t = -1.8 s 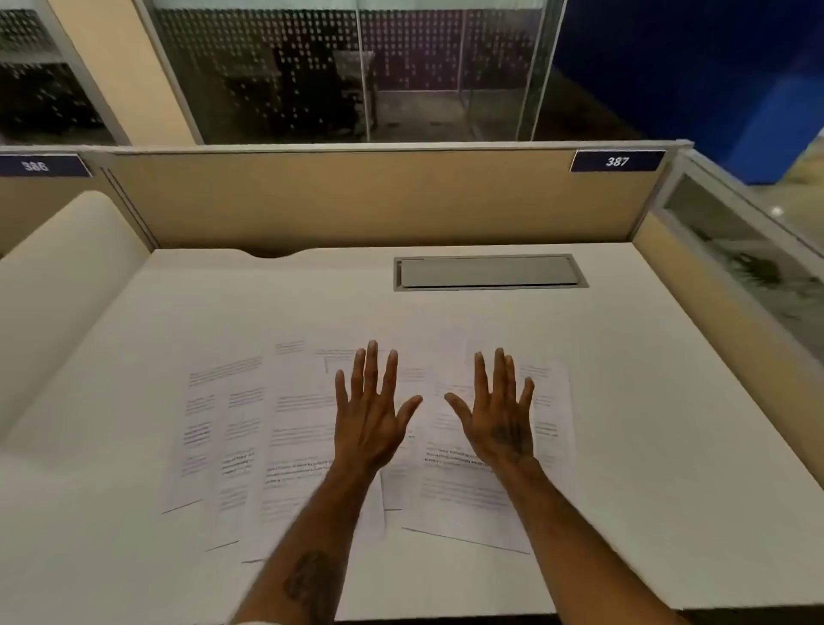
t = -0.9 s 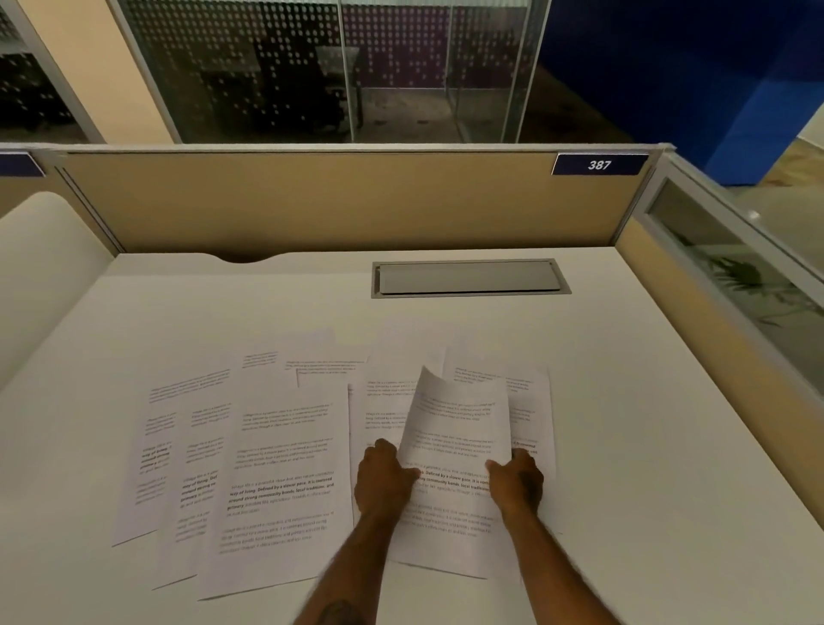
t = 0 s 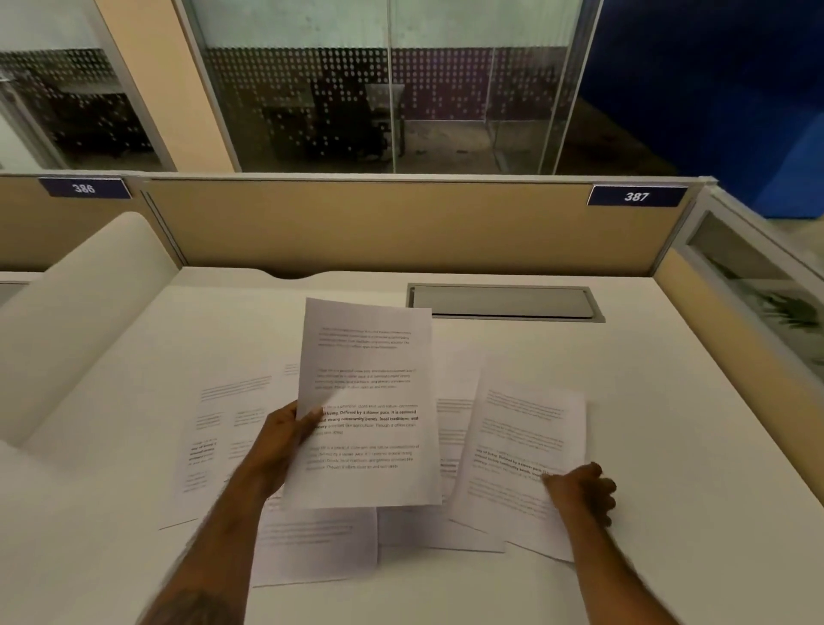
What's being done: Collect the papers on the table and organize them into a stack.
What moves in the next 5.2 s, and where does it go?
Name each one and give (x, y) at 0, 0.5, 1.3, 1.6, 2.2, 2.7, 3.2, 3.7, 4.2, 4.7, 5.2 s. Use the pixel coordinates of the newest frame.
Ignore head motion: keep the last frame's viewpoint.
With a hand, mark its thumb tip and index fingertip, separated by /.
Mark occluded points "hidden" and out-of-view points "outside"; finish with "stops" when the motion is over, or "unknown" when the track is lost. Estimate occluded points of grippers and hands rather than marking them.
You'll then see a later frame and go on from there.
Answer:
printed paper sheet: (366, 405) (333, 400) (327, 394) (337, 383) (335, 390) (299, 371) (286, 359) (280, 377) (267, 394) (206, 396) (196, 405)
printed paper sheet: (521, 461) (466, 460) (451, 409) (401, 305) hidden hidden hidden hidden hidden hidden hidden
printed paper sheet: (457, 367) (457, 367) (457, 367) (457, 367) (457, 367) (438, 399) (450, 340) (458, 456) (465, 471) (365, 445) (311, 493)
left hand: (323, 410)/(331, 407) (294, 405)/(302, 403) (292, 403)/(300, 398) (298, 390)/(307, 384) (300, 387)/(309, 376) (259, 391)/(266, 378) (249, 382)/(256, 369) (243, 398)/(250, 384) (225, 417)/(231, 401) (164, 422)/(172, 405) (155, 430)/(166, 411)
right hand: (539, 483)/(583, 484) (525, 456)/(531, 463) (517, 420)/(526, 409) (498, 362)/(496, 349) (380, 389)/(389, 367) (451, 439)/(485, 438) (482, 380)/(481, 372) (404, 459)/(430, 464) (493, 469)/(512, 464) (401, 443)/(411, 430) (356, 481)/(378, 458)

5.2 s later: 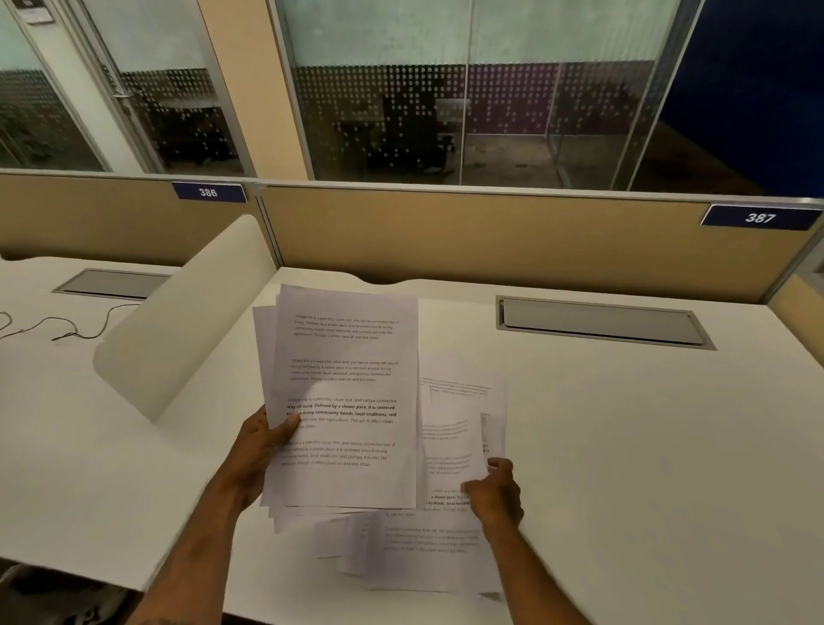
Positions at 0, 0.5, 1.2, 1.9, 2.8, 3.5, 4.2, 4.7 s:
printed paper sheet: (345, 398) (354, 386) (400, 408) (313, 412) (312, 387) (308, 381) hidden hidden
printed paper sheet: (438, 496) (536, 354) hidden hidden hidden hidden hidden hidden
printed paper sheet: (363, 541) (504, 472) hidden hidden hidden hidden hidden hidden
printed paper sheet: hidden (370, 528) (370, 528) (406, 456) (399, 449) (443, 414) (347, 345) (346, 367)
left hand: (300, 418)/(307, 402) (313, 406)/(318, 391) (357, 412)/(360, 402) (273, 442)/(276, 427) (269, 412)/(274, 399) (266, 404)/(270, 393) (316, 377)/(324, 375) (311, 395)/(313, 376)
right hand: (466, 489)/(485, 468) (581, 360)/(575, 353) (436, 403)/(446, 385) (411, 465)/(445, 444) (413, 454)/(435, 457) (492, 429)/(502, 423) (410, 359)/(419, 345) (417, 362)/(425, 351)

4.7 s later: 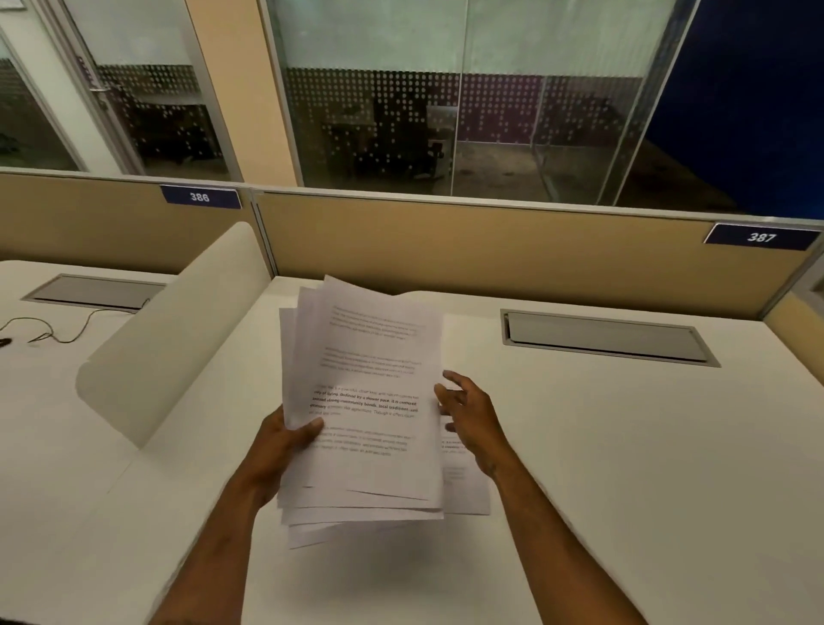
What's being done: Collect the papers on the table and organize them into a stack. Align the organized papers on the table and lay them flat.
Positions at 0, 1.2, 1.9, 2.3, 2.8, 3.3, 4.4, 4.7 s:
printed paper sheet: (371, 399) (238, 377) (250, 376) (265, 366) hidden hidden hidden hidden
printed paper sheet: (463, 470) (365, 458) (415, 385) (371, 364) (423, 413) (513, 419) (535, 441) (532, 436)
left hand: (324, 425)/(324, 402) (205, 413)/(213, 398) (228, 410)/(234, 397) (290, 397)/(299, 383) (361, 393)/(381, 397) (458, 431)/(458, 417) (496, 415)/(487, 397) (486, 419)/(485, 398)
right hand: (437, 387)/(442, 374) (382, 456)/(410, 450) (441, 398)/(452, 379) (400, 381)/(413, 368) (446, 422)/(460, 400) (539, 422)/(538, 402) (561, 402)/(551, 391) (552, 415)/(549, 394)

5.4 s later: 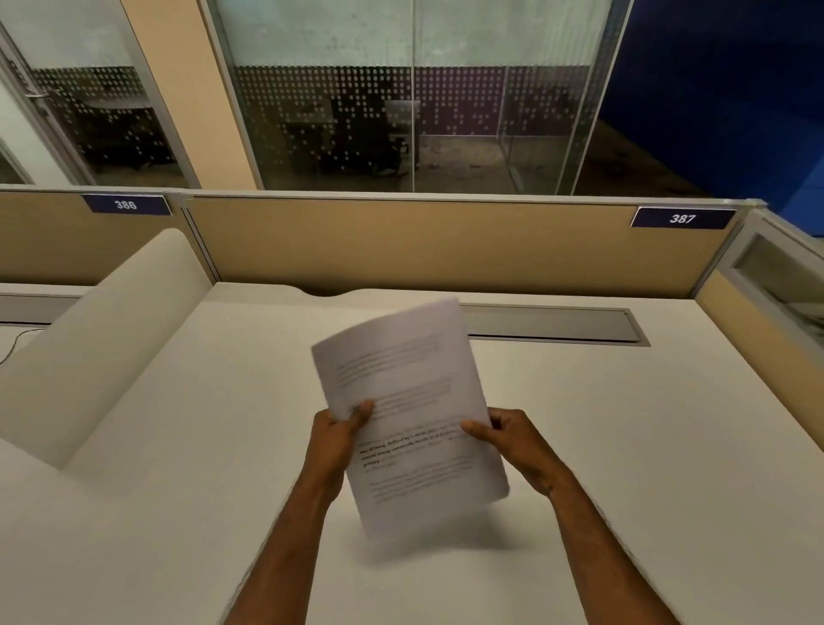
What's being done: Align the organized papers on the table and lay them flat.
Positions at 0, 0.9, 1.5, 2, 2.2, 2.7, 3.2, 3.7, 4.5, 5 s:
printed paper sheet: (412, 419) (437, 433) (447, 438) (446, 437) (446, 436) (437, 413) (451, 415) (445, 428) (424, 373) (401, 342)
left hand: (372, 402)/(376, 401) (359, 400)/(365, 391) (360, 389)/(366, 409) (382, 399)/(372, 407) (372, 416)/(375, 405) (421, 340)/(425, 343) (408, 392)/(370, 341) (392, 450)/(401, 433) (378, 375)/(366, 361) (357, 340)/(360, 336)
right hand: (461, 421)/(456, 421) (499, 417)/(490, 407) (524, 409)/(506, 410) (511, 414)/(504, 412) (512, 412)/(501, 407) (486, 426)/(481, 404) (503, 410)/(490, 407) (488, 435)/(479, 429) (477, 397)/(487, 377) (445, 362)/(454, 346)

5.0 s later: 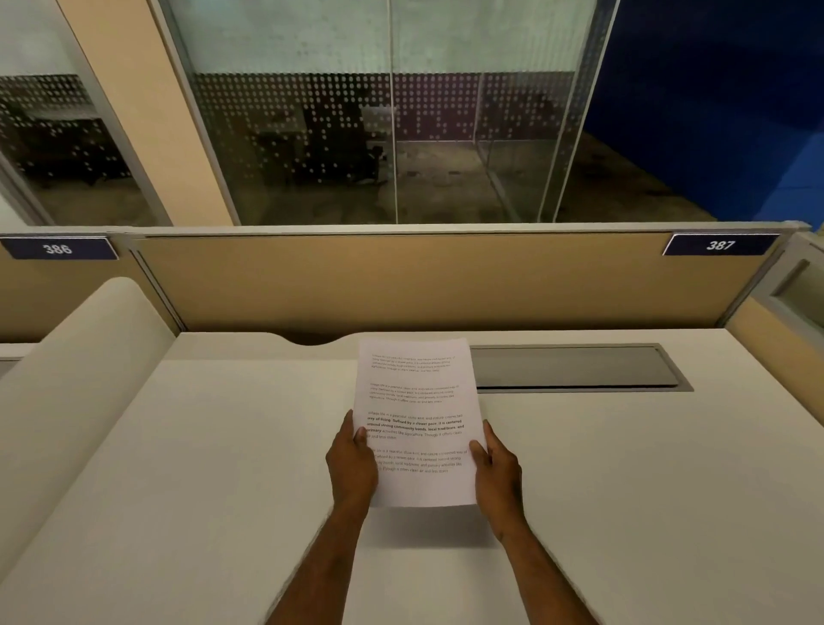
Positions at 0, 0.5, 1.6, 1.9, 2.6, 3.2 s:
printed paper sheet: (418, 421) (403, 395) stops
left hand: (363, 425)/(366, 415) (357, 395)/(359, 393) (354, 406)/(348, 408) (344, 431)/(346, 431) (348, 436)/(341, 431) (345, 436)/(339, 430)
right hand: (474, 444)/(481, 419) (446, 403)/(455, 388) (454, 426)/(453, 419) (453, 424)/(449, 418) (457, 429)/(457, 427) (455, 424)/(457, 423)

